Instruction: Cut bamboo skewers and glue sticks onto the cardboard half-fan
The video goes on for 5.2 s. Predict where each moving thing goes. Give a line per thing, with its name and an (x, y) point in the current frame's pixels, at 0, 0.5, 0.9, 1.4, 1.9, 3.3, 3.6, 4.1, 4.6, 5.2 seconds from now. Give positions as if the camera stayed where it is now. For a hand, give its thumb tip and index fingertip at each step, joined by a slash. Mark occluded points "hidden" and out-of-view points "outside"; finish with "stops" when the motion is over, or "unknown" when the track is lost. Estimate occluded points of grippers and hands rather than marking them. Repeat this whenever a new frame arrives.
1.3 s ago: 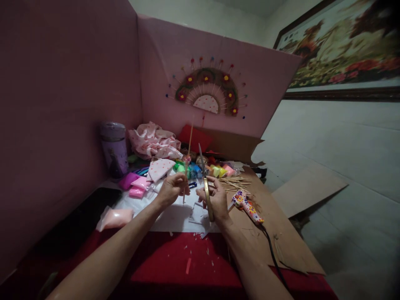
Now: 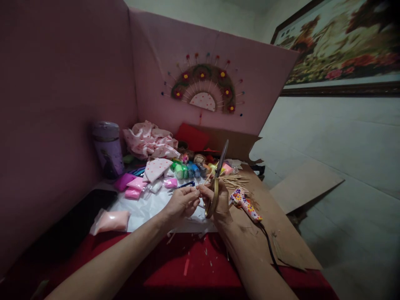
gold-handled scissors: (217, 177) (220, 176) (219, 177) (209, 180) (190, 188) (190, 189) (188, 191) (187, 193) (191, 189) (194, 188)
bamboo skewer: (199, 196) (199, 196) (198, 193) (183, 174) (178, 172) (182, 174) (182, 176) (180, 181) (175, 170) (180, 173)
left hand: (202, 190)/(198, 199) (204, 192)/(200, 199) (203, 189)/(200, 196) (187, 175)/(186, 179) (182, 172)/(180, 177) (186, 178)/(183, 183) (185, 179)/(182, 183) (186, 179)/(181, 184) (179, 171)/(176, 176) (183, 172)/(176, 181)
right hand: (202, 184)/(209, 176) (204, 182)/(212, 177) (203, 182)/(211, 177) (197, 185)/(203, 181) (181, 202)/(186, 187) (182, 201)/(184, 186) (181, 205)/(183, 189) (180, 208)/(182, 191) (184, 200)/(186, 186) (187, 201)/(188, 188)

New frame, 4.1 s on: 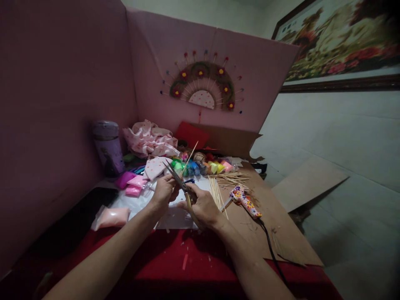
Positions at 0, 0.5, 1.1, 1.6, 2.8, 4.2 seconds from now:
gold-handled scissors: (185, 189) (190, 186) (192, 184) stops
bamboo skewer: (179, 178) (173, 167) (177, 170) (178, 172) stops
left hand: (184, 176)/(180, 181) (177, 168)/(174, 173) (181, 168)/(174, 178) (181, 172)/(175, 181) stops
right hand: (179, 204)/(180, 188) (182, 197)/(185, 183) (185, 197)/(186, 185) stops

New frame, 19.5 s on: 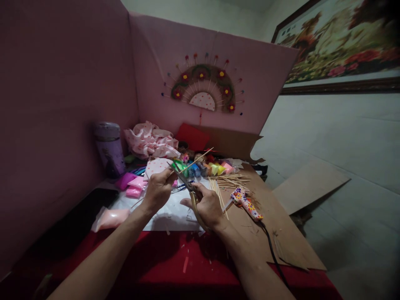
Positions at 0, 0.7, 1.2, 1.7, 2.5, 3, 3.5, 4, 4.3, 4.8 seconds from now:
gold-handled scissors: (190, 188) (191, 188) (191, 188) (191, 188) (190, 188) (190, 185) (182, 203) (187, 202) stops
bamboo skewer: (173, 178) (175, 177) (176, 177) (176, 176) (170, 171) (166, 165) (182, 178) (187, 184) (190, 187) (190, 190)
left hand: (177, 174)/(178, 180) (178, 174)/(178, 179) (178, 175)/(177, 183) (178, 174)/(178, 179) (169, 170)/(171, 177) (166, 166)/(168, 170) (182, 179)/(184, 182) (188, 185)/(186, 189) (188, 187)/(185, 190) (187, 189)/(185, 193)
right hand: (181, 201)/(187, 188) (182, 199)/(188, 194) (181, 200)/(187, 189) (182, 198)/(188, 192) (182, 199)/(187, 191) (193, 196)/(192, 185) (185, 205)/(179, 199) (204, 186)/(197, 175) (199, 186)/(195, 180) (198, 189)/(197, 193)

